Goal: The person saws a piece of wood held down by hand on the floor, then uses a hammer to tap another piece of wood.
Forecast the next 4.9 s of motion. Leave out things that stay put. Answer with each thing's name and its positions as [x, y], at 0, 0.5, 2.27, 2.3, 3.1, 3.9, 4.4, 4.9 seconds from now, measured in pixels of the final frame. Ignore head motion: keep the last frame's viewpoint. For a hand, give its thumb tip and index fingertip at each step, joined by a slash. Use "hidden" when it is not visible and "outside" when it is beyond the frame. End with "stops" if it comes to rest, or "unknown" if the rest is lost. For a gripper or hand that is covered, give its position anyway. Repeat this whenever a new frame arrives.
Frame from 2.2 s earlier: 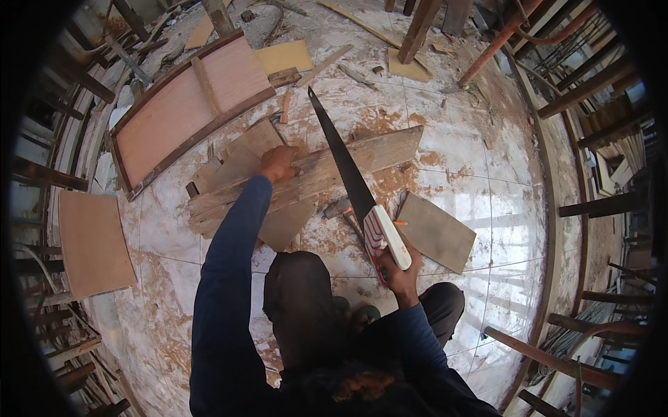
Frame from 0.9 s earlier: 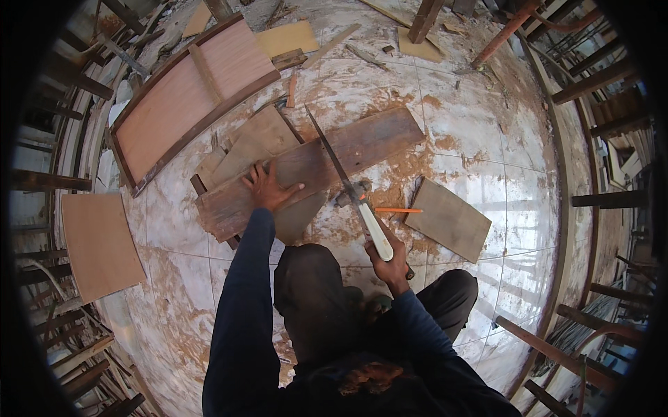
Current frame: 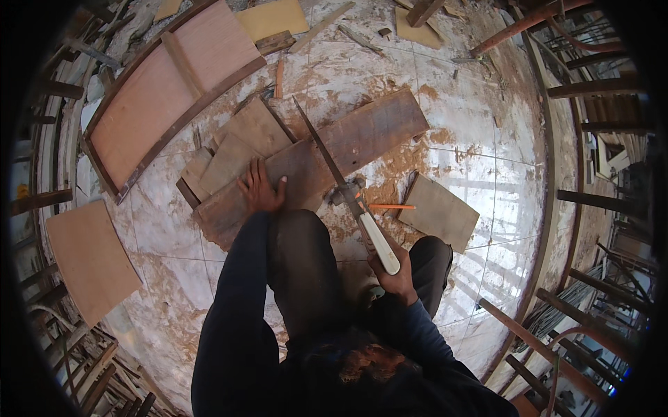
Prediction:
hand saw with white handle: [347, 191] [342, 193] [348, 198] [346, 199] [367, 231] [353, 205] [348, 205] [357, 213]
left hand: [283, 178]/[259, 160] [282, 173]/[260, 155] [252, 217]/[255, 181] [251, 216]/[254, 181] [308, 172]/[296, 153] [310, 174]/[296, 153] [307, 171]/[300, 154] [303, 170]/[296, 149]
right hand: [372, 260]/[374, 228] [366, 253]/[368, 225] [380, 260]/[382, 232] [379, 260]/[380, 232] [397, 297]/[400, 268] [382, 264]/[384, 241] [382, 261]/[381, 233] [387, 265]/[387, 240]

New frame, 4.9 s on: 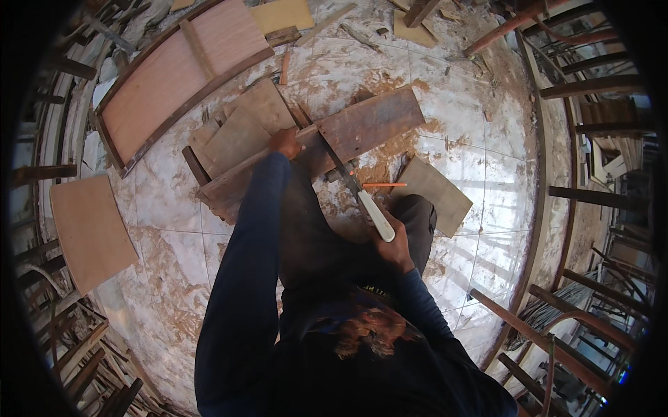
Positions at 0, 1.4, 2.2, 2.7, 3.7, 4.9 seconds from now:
hand saw with white handle: [352, 181] [346, 183] [349, 179] [342, 174] [358, 195] [357, 190]
wide reddish-brown plank: [318, 145] [318, 145] [324, 143] [318, 140] [317, 139] [333, 135]
narrow brown wood strip: [257, 161] [155, 90] [232, 93] stops
left hand: [306, 147]/[300, 129] [128, 50]/[127, 46] [319, 164]/[312, 148] [308, 159]/[306, 139] [303, 160]/[301, 148] [329, 133]/[316, 128]
right hand: [377, 232]/[378, 208] [378, 237]/[377, 211] [376, 237]/[376, 210] [370, 228]/[371, 202] [390, 251]/[389, 225] [360, 230]/[358, 203]

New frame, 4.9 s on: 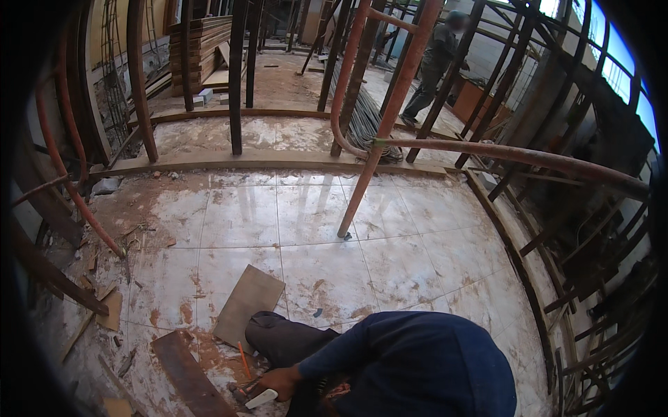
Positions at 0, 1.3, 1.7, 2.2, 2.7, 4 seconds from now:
hand saw with white handle: [246, 406] [221, 400] outside outside [252, 401] [260, 402]
wide reddish-brown plank: [207, 401] [207, 401] [207, 401] [227, 411] [226, 400] [236, 407]
left hand: [214, 405]/[213, 414] outside outside outside outside outside
right hand: [279, 399]/[258, 401] [225, 373]/[224, 367] outside/[218, 411] [253, 402]/[241, 398] [285, 378]/[266, 375] [295, 380]/[278, 376]

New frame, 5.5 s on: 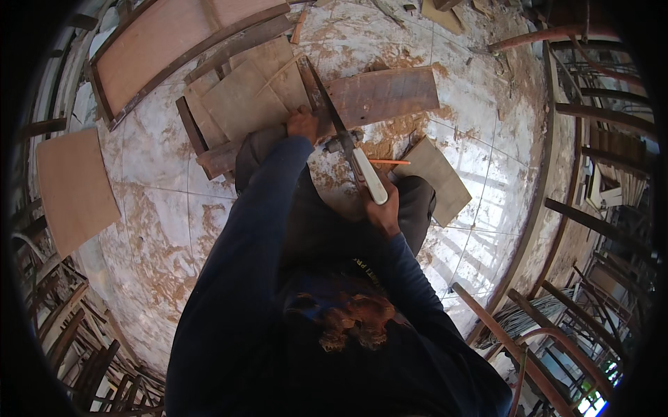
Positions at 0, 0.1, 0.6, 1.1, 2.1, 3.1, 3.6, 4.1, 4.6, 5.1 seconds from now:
hand saw with white handle: [342, 132] [337, 142] [330, 137] [338, 133] [315, 117] [336, 175] [334, 175] [333, 171] [333, 168] [331, 164]
wide reddish-brown plank: [326, 115] [316, 116] [316, 115] [320, 106] [307, 100] [302, 102] stops
left hand: [305, 130]/[305, 126] [302, 130]/[302, 124] [296, 137]/[297, 127] [306, 125]/[306, 115] [290, 93]/[263, 76] [269, 99]/[257, 81] stops
right hand: [368, 197]/[371, 177] [364, 201]/[367, 179] [350, 191]/[354, 167] [351, 185]/[359, 163] [328, 171]/[336, 151] [361, 247]/[368, 223] [356, 242]/[364, 217] [356, 236]/[363, 210] stops

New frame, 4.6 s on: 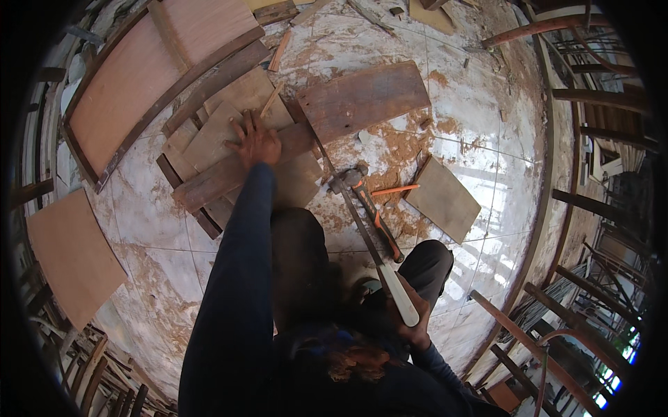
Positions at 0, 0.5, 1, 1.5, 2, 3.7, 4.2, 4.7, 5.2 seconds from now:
hand saw with white handle: [357, 219] [353, 212] [357, 216] [355, 211] [354, 217] [364, 232] [362, 232] [330, 155] [330, 154]
right hand: [391, 293]/[396, 265] [385, 291]/[391, 265] [390, 290]/[395, 265] [382, 280]/[387, 256] [385, 290]/[392, 265] [393, 309]/[400, 284] [392, 311]/[398, 285] [350, 212]/[356, 189] [332, 216]/[349, 187]

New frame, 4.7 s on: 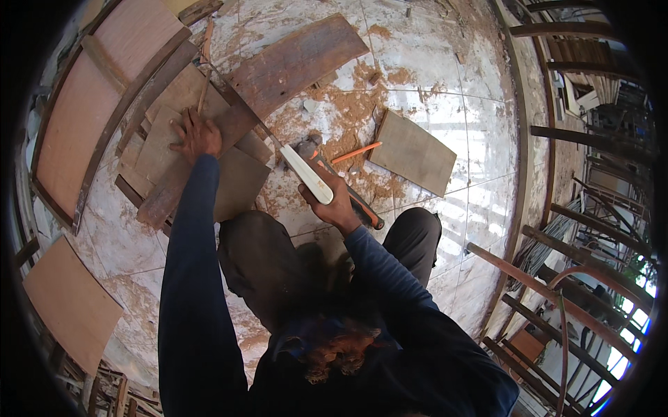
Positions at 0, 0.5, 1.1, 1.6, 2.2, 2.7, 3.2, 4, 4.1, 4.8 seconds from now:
hand saw with white handle: [268, 132] [266, 131] [263, 128] [281, 140] [274, 125] [275, 121] [273, 114] [309, 203] [314, 206] [281, 138]
wide reddish-brown plank: [244, 113] [245, 109] [250, 110] [259, 112] [259, 115] [260, 113] [259, 110] [248, 122] [251, 122] [253, 115]
left hand: [209, 120]/[194, 106] [212, 114]/[197, 98] [221, 110]/[199, 98] [224, 116]/[204, 102] [226, 113]/[208, 99] [227, 111]/[210, 96] [226, 109]/[209, 95] [217, 123]/[198, 109] [220, 121]/[201, 107] [227, 115]/[209, 100]
right hand: [303, 186]/[305, 161] [284, 195]/[295, 160] [288, 199]/[298, 162] [320, 217]/[320, 182] [310, 188]/[312, 157] [308, 184]/[310, 152] [305, 181]/[308, 151] [351, 274]/[349, 238] [354, 270]/[353, 236] [316, 210]/[316, 181]

